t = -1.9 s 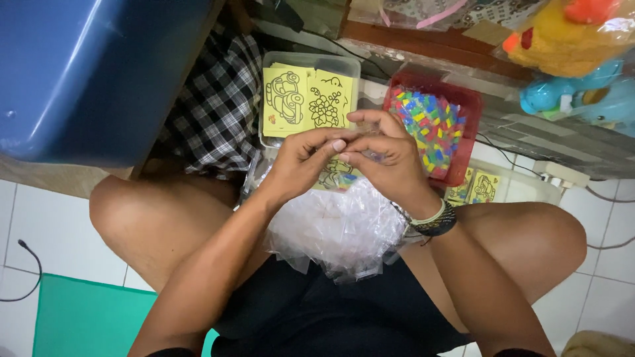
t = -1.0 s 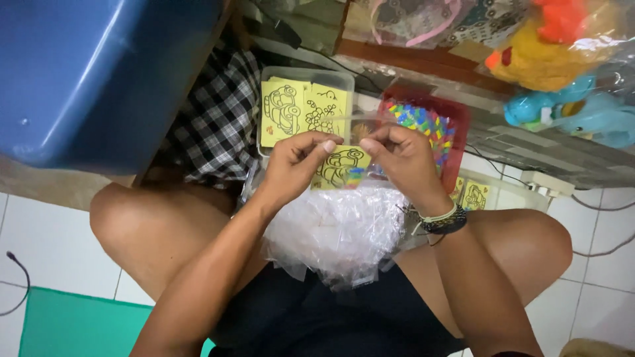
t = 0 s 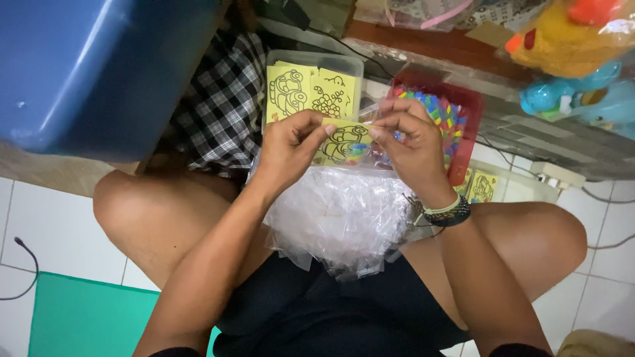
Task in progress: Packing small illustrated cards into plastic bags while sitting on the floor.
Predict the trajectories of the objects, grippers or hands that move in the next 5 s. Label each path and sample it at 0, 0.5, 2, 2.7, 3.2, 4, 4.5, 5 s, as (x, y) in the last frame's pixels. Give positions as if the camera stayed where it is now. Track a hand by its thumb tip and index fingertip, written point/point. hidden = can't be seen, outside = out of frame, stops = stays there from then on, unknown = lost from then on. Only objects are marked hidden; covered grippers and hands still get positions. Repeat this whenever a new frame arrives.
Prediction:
bagged yellow car card with colored pieces: (345, 144) (351, 133) (492, 236) hidden hidden hidden hidden hidden
small clear plastic bag with a thin stick: hidden hidden hidden hidden (330, 135) (344, 122) (348, 129) (352, 121)
left hand: (330, 129)/(334, 125) (331, 129)/(325, 132) (300, 195)/(311, 171) (335, 174)/(337, 175) (311, 112)/(300, 129) (330, 123)/(335, 115) (335, 125)/(336, 114) (332, 135)/(335, 104)
right hand: (367, 131)/(370, 126) (370, 127)/(376, 114) (502, 243)/(509, 240) outside (330, 152)/(341, 97) (354, 106)/(359, 101) (358, 111)/(364, 105) (369, 99)/(378, 101)

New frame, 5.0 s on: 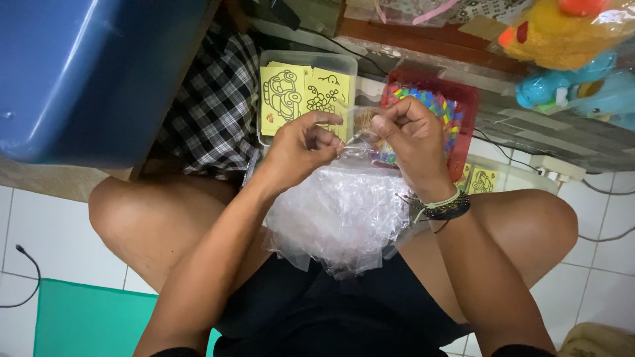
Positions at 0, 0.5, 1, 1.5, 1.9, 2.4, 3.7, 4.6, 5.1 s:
small clear plastic bag with a thin stick: (357, 139) (355, 137) (355, 140) (349, 137) (348, 135) (353, 136) (281, 78) stops
yellow card with flower drawing: (325, 97) (325, 97) (325, 97) (325, 97) (325, 97) (325, 97) (324, 93) (315, 125) (320, 116)
left hand: (338, 153)/(340, 122) (336, 152)/(332, 114) (344, 158)/(355, 137) (333, 151)/(344, 109) (334, 143)/(342, 125) (345, 152)/(347, 131) (280, 95)/(279, 77) (284, 95)/(280, 82) (284, 97)/(281, 84)
right hand: (374, 119)/(382, 120) (371, 128)/(382, 134) (345, 150)/(354, 149) (369, 135)/(375, 99) (351, 152)/(357, 121) (362, 152)/(364, 144) (312, 134)/(308, 106) (322, 114)/(326, 118) (317, 134)/(320, 135)

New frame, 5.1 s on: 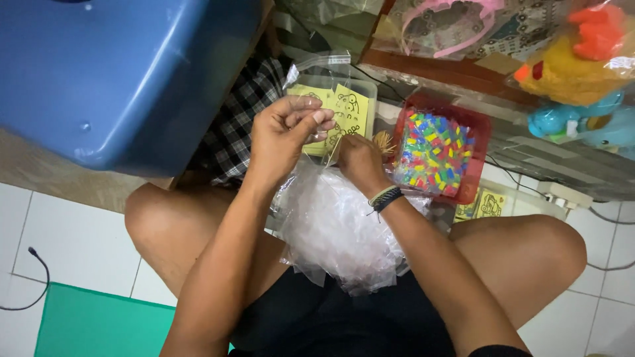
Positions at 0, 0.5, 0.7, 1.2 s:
small clear plastic bag with a thin stick: (319, 97) (349, 112) (375, 131) (380, 175)
yellow card with flower drawing: (343, 136) (425, 115) (489, 101) (424, 125)
left hand: (320, 113)/(318, 102) (347, 126)/(345, 113) (370, 148)/(372, 140) (372, 182)/(376, 168)
right hand: (342, 151)/(344, 152) (444, 127)/(447, 120) (509, 128)/(535, 103) (452, 129)/(460, 116)

